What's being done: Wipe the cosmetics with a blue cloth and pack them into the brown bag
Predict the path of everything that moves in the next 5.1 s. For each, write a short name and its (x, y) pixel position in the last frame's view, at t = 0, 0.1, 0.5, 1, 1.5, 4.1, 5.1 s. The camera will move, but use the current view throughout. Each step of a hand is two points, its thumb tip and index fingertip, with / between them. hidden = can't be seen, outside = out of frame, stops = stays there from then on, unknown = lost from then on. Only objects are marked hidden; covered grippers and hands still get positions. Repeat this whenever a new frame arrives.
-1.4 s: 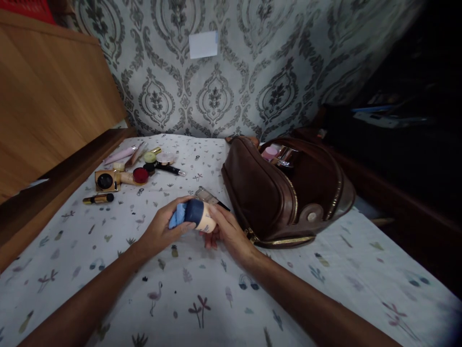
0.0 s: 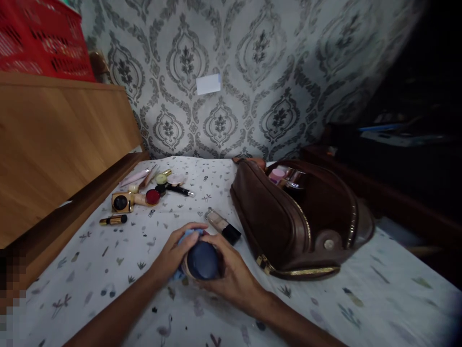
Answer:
blue cloth: (186, 241) (180, 262) (181, 253) (193, 260) (191, 256) hidden hidden
cream jar with navy lid: (202, 262) (201, 257) (208, 248) (220, 253) (222, 254) (307, 170) hidden
left hand: (199, 230)/(206, 229) (197, 227)/(206, 228) (202, 236)/(203, 228) (206, 262)/(204, 233) (206, 256)/(204, 232) (260, 171)/(263, 169) (257, 166)/(251, 168)
right hand: (194, 279)/(196, 241) (195, 276)/(198, 239) (197, 268)/(205, 228) (212, 239)/(209, 244) (211, 234)/(210, 246) (286, 182)/(282, 164) (268, 182)/(264, 174)

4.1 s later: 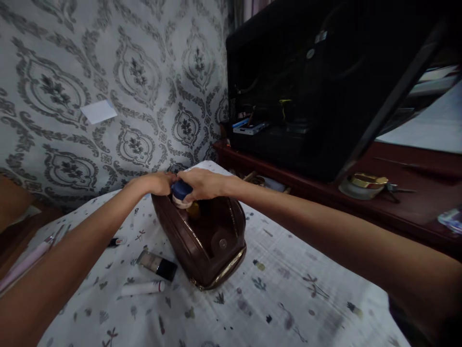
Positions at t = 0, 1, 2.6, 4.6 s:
blue cloth: hidden hidden (151, 191) (144, 222)
left hand: (171, 192)/(176, 187) (167, 189)/(166, 190) (157, 183)/(159, 179) (142, 210)/(148, 206)
right hand: (185, 200)/(179, 183) (180, 200)/(175, 193) (193, 181)/(187, 179) (201, 245)/(199, 251)

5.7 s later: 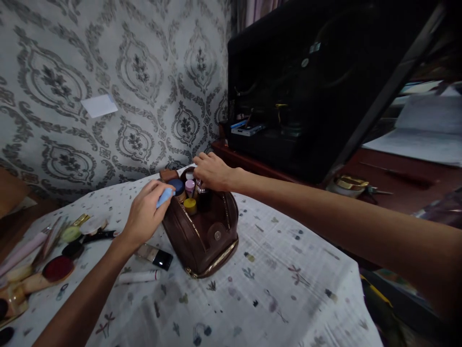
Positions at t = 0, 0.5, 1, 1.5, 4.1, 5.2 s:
blue cloth: (165, 197) (191, 184) (194, 175) (193, 174) (95, 233) (96, 235)
left hand: (172, 192)/(176, 192) (185, 183)/(193, 183) (194, 179)/(194, 174) (196, 178)/(194, 174) (101, 222)/(99, 220) (103, 225)/(98, 217)
right hand: (200, 181)/(199, 178) (201, 185)/(199, 178) (199, 184)/(199, 176) (199, 185)/(202, 180) (197, 184)/(196, 181) (183, 177)/(180, 172)

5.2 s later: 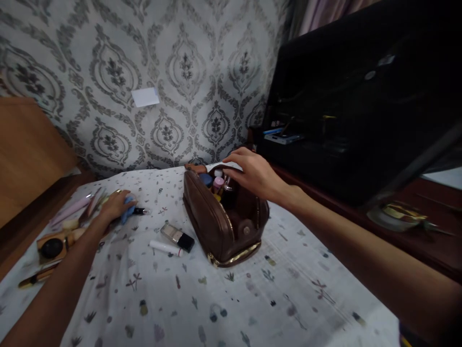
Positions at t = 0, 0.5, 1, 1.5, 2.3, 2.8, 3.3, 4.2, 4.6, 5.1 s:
blue cloth: (128, 208) (136, 239) (136, 266) (140, 267) (116, 270) (140, 266) (135, 264) (129, 260) (102, 240) (56, 247)
round pink-lidded jar: hidden (141, 221) (141, 269) (142, 278) (128, 275) (146, 272) (141, 293) (139, 277) (132, 281) (129, 280)
left hand: (136, 201)/(131, 193) (143, 226)/(140, 210) (139, 258)/(145, 244) (144, 253)/(150, 245) (124, 247)/(130, 254) (150, 259)/(154, 249) (145, 256)/(149, 247) (140, 243)/(140, 246) (104, 237)/(109, 233) (69, 240)/(45, 241)
right hand: (223, 171)/(220, 166) (156, 224)/(149, 230) (153, 243)/(146, 249) (147, 249)/(137, 259) (135, 279)/(143, 248) (138, 297)/(147, 239) (131, 319)/(137, 249) (138, 302)/(139, 256) (146, 297)/(137, 257) (141, 292)/(131, 262)

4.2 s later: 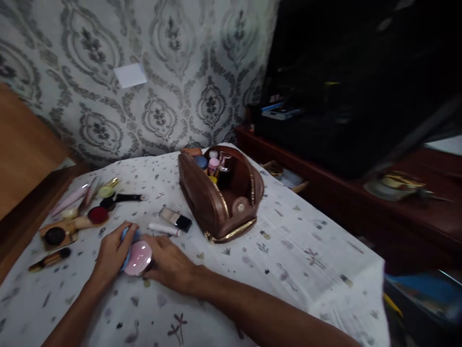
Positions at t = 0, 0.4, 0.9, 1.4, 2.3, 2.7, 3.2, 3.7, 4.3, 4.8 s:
blue cloth: (128, 245) (101, 228) (58, 237) (60, 238) (105, 248) (126, 252) (131, 263) (135, 247) (120, 262) (122, 275)
round pink-lidded jar: (138, 258) (137, 260) (136, 260) (139, 245) (139, 247) hidden hidden hidden hidden hidden
red jar with gold lid: (98, 216) (98, 216) (98, 216) (98, 216) (113, 221) (144, 236) (145, 260) (152, 240) (139, 255) (137, 250)
left hand: (137, 228)/(139, 231) (103, 225)/(108, 222) (70, 230)/(47, 233) (71, 233)/(48, 232) (114, 222)/(107, 214) (123, 233)/(124, 223) (128, 240)/(139, 237) (138, 240)/(139, 222) (111, 235)/(135, 236) (126, 237)/(138, 234)
right hand: (140, 281)/(138, 240) (148, 277)/(136, 242) (143, 272)/(130, 247) (141, 255)/(138, 236) (135, 248)/(138, 233) (148, 230)/(145, 229) (135, 259)/(135, 251) (141, 256)/(144, 226) (126, 276)/(130, 244) (120, 281)/(131, 236)

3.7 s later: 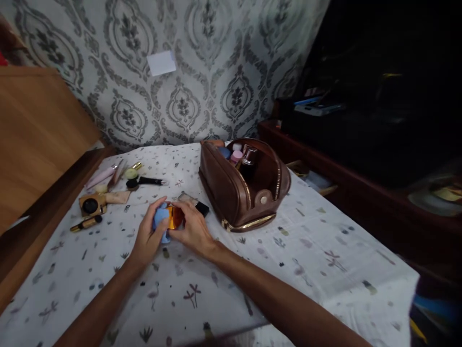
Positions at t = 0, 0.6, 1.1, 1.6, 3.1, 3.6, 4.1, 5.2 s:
blue cloth: (161, 221) (149, 230) (148, 242) hidden hidden hidden (221, 189) (231, 202)
red jar with gold lid: (173, 218) (163, 229) (160, 225) (164, 220) (171, 213) (169, 209) (255, 151) (243, 178)
left hand: (164, 215)/(164, 200) (144, 206)/(160, 212) (152, 212)/(160, 211) unknown
right hand: (165, 229)/(167, 205) (153, 243)/(157, 218) (150, 245)/(159, 210) (155, 236)/(161, 210) (160, 225)/(170, 205) (158, 221)/(168, 200) (260, 156)/(256, 143) unknown

